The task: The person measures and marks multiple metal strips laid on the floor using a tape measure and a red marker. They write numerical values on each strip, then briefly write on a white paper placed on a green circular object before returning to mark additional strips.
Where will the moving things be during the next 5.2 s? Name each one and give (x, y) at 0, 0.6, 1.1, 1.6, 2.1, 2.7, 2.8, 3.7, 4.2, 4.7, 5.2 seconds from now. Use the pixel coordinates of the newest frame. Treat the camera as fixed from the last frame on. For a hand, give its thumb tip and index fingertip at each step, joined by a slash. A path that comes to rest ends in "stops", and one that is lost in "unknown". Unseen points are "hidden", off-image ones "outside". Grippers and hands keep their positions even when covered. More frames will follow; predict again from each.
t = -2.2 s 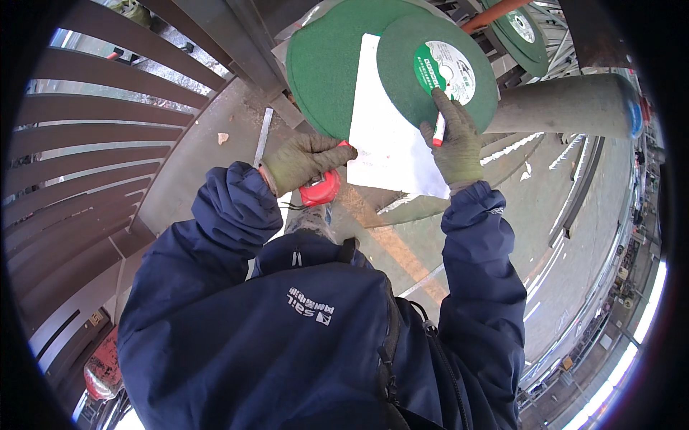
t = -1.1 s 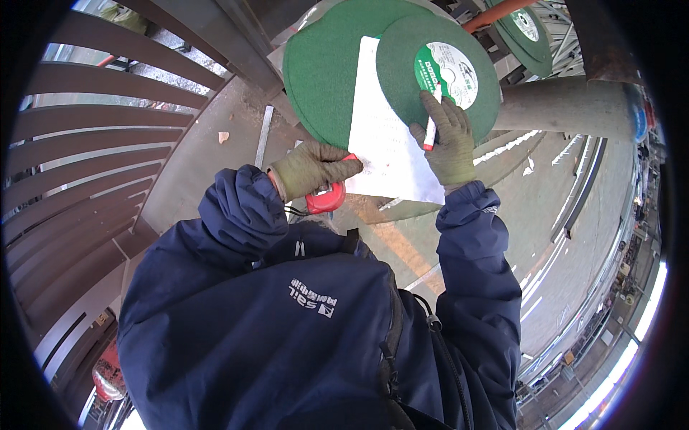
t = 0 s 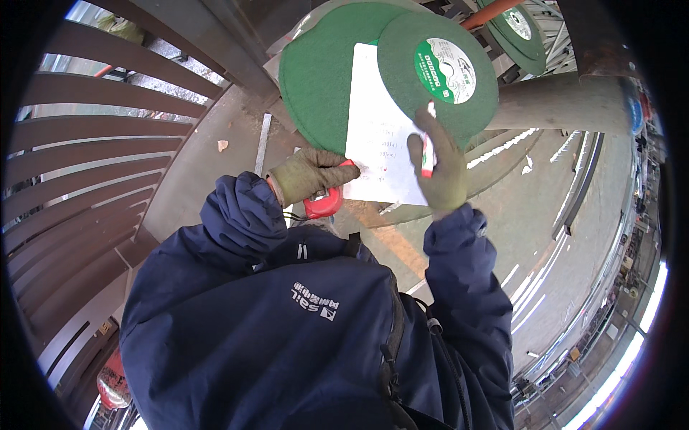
red tape measure: (323, 202) (324, 200) (323, 200) (322, 201) (300, 233) (345, 279) (347, 280) (348, 282) (349, 285) (348, 284) (348, 279)
white marker with red end: (428, 150) (389, 200) (387, 201) (390, 206) (417, 230) (424, 265) (425, 268) (422, 272) stops
red marker cap: (346, 164) (347, 162) (346, 161) (346, 163) (331, 198) (382, 258) (382, 259) (381, 263) (383, 265) (381, 264) (380, 258)
left hand: (357, 176)/(357, 172) (355, 173)/(357, 170) (353, 172)/(358, 168) (351, 171)/(355, 171) (339, 214)/(344, 201) (388, 275)/(379, 271) (389, 276)/(380, 272) (391, 281)/(381, 271) (397, 283)/(383, 270) (395, 281)/(383, 268) (392, 275)/(380, 259)
right hand: (413, 139)/(421, 114) (373, 190)/(373, 163) (372, 189)/(373, 162) (374, 192)/(373, 166) (409, 222)/(399, 206) (411, 256)/(397, 248) (411, 259)/(398, 252) (407, 264)/(395, 257) (408, 263)/(396, 259) (404, 261)/(394, 257) (401, 257)/(395, 252)

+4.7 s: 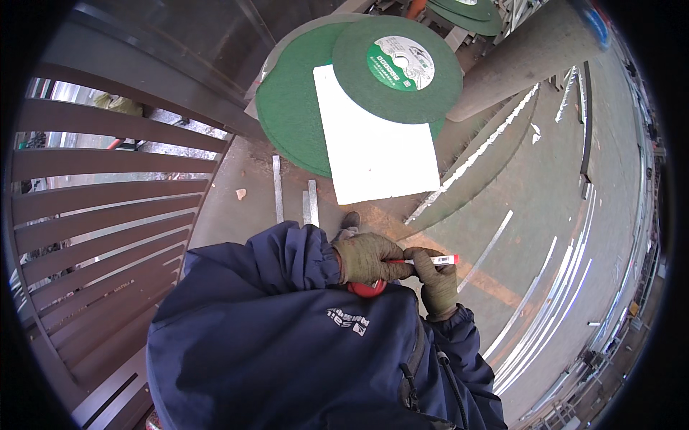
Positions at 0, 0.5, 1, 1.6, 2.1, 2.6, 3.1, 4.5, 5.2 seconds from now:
red tape measure: (367, 288) (367, 284) (368, 284) (390, 307) (441, 350) (485, 355) (534, 342) (538, 368) (542, 364)
white marker with red end: (436, 260) (434, 257) (436, 266) (450, 302) (476, 349) (498, 375) (526, 380) (536, 378) (537, 374)
red marker cap: (395, 262) (394, 257) (396, 261) (416, 290) (461, 339) (502, 363) (527, 371) hidden hidden
left hand: (411, 275)/(400, 267) (408, 271)/(396, 259) (404, 276)/(404, 261) (424, 304)/(422, 294) (465, 349)/(460, 339) (495, 360)/(490, 353) (543, 344)/(535, 344) (545, 367)/(538, 364) (548, 364)/(543, 361)
right hand: (417, 254)/(408, 253) (413, 251)/(407, 248) (414, 260)/(407, 256) (440, 297)/(428, 287) (476, 348)/(468, 337) (506, 368)/(502, 361) (533, 374)/(529, 368) (541, 377)/(540, 371) (543, 372)/(538, 368)

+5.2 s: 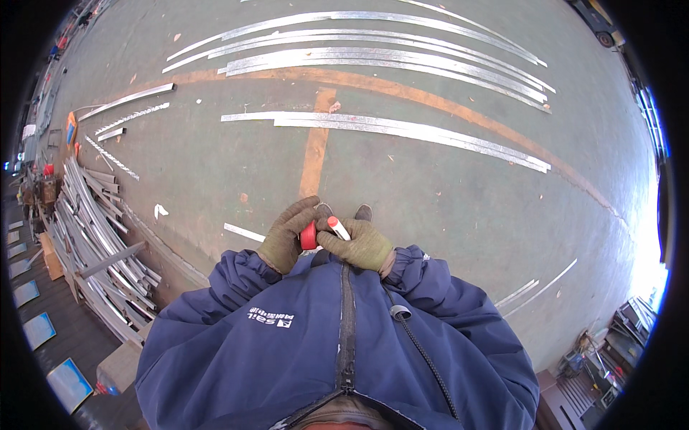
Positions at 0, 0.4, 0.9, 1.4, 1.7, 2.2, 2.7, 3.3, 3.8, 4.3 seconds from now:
red tape measure: (309, 236) (308, 241) (312, 239) (334, 231) (347, 230) (355, 225) (357, 221) (340, 173) (311, 134) (304, 131)
white marker with red end: (339, 229) (338, 230) (350, 224) (383, 188) (393, 177) (394, 174) (391, 171) (382, 135) (360, 96) (348, 86)
left hand: (307, 211)/(317, 200) (317, 233)/(325, 210) (318, 213)/(328, 205) (350, 199)/(353, 184) (379, 204)/(384, 183) (386, 206)/(387, 183) (390, 201)/(389, 174) (374, 150)/(376, 134) (340, 110)/(353, 99) (329, 107)/(338, 93)
right hand: (320, 238)/(323, 238) (321, 239)/(323, 241) (330, 232)/(329, 233) (362, 193)/(354, 192) (372, 183)/(361, 185) (373, 185)/(364, 181) (370, 184)/(363, 169) (357, 145)/(355, 140) (333, 103)/(332, 104) (325, 93)/(321, 97)

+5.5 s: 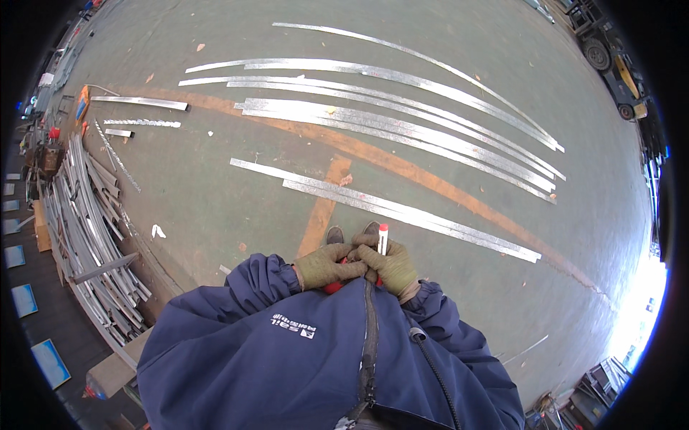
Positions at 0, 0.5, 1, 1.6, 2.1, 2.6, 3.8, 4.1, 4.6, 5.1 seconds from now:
red tape measure: (334, 286) (336, 286) (343, 283) (354, 278) (366, 269) (374, 258) (326, 136) (307, 127) (317, 142) (348, 151)
white marker with red end: (382, 241) (388, 238) (387, 238) (394, 230) (402, 219) (416, 208) (393, 115) (392, 109) (414, 130) (426, 143)
red marker cap: hidden hidden hidden hidden hidden hidden (389, 138) (385, 127) (406, 147) (420, 161)
left hand: (365, 271)/(368, 264) (364, 268)/(368, 257) (372, 265)/(377, 244) (387, 258)/(390, 236) (404, 246)/(404, 223) (410, 238)/(410, 216) (351, 119)/(357, 124) (329, 115)/(334, 121) (339, 128)/(338, 137) (367, 142)/(365, 148)
right hand: (361, 247)/(355, 240) (368, 244)/(359, 238) (370, 244)/(363, 240) (378, 241)/(370, 236) (387, 230)/(378, 228) (401, 216)/(390, 215) (376, 111)/(371, 118) (376, 101)/(371, 113) (401, 123)/(397, 132) (415, 138)/(412, 145)

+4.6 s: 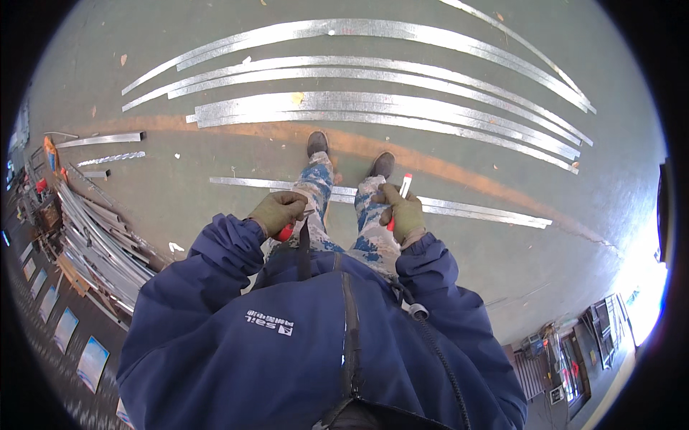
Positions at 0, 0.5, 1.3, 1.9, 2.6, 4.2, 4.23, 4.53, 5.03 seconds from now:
red tape measure: (284, 232) (322, 234) (338, 229) (352, 237) (358, 240) (350, 241) (350, 241) (329, 206) (302, 91)
white marker with red end: (404, 190) (424, 180) (378, 209) (379, 218) (384, 218) (376, 219) (375, 218) (383, 206) (362, 204)
red marker cap: (391, 226) (413, 213) (384, 246) (387, 253) (390, 254) (382, 255) (382, 255) (385, 243) (359, 233)
left hand: (305, 204)/(307, 203) (343, 211)/(343, 212) (351, 200)/(350, 200) (364, 206)/(364, 210) (370, 212)/(364, 212) (366, 209)/(366, 210) (366, 209)/(366, 209) (340, 183)/(337, 174) (313, 78)/(305, 65)
right hand: (385, 185)/(381, 188) (408, 177)/(406, 179) (362, 214)/(359, 220) (362, 228)/(360, 228) (366, 227)/(367, 231) (359, 227)/(362, 235) (359, 227)/(362, 235) (366, 210)/(362, 214) (346, 203)/(344, 209)

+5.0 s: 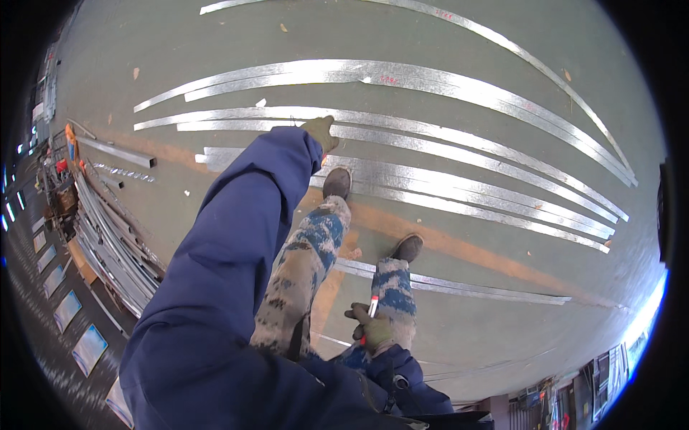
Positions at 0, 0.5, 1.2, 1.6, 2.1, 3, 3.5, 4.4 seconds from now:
red tape measure: (322, 157) (322, 125) (323, 86) (310, 98) (311, 121) hidden hidden hidden
white marker with red end: (372, 309) (406, 219) (419, 143) (398, 123) (403, 127) (512, 162) (495, 206) (482, 235)
red marker cap: (364, 340) (392, 246) (405, 168) (379, 150) (380, 153) (483, 163) (470, 207) (463, 238)
long metal strip with red numbers: (386, 81) (389, 80) (394, 97) (398, 119) (399, 123) (407, 160) (436, 186) (387, 215)
left hand: (337, 142)/(329, 120) (341, 84)/(342, 65) (337, 98)/(335, 89) (338, 120)/(337, 103) (304, 140)/(310, 106) (276, 162)/(278, 157) (299, 161)/(302, 156) (321, 208)/(319, 204)
right hand: (355, 308)/(353, 308) (391, 214)/(387, 215) (405, 137)/(402, 137) (383, 116)/(375, 120) (383, 121)/(381, 122) (505, 147)/(503, 154) (487, 193)/(485, 198) (476, 222)/(477, 226)

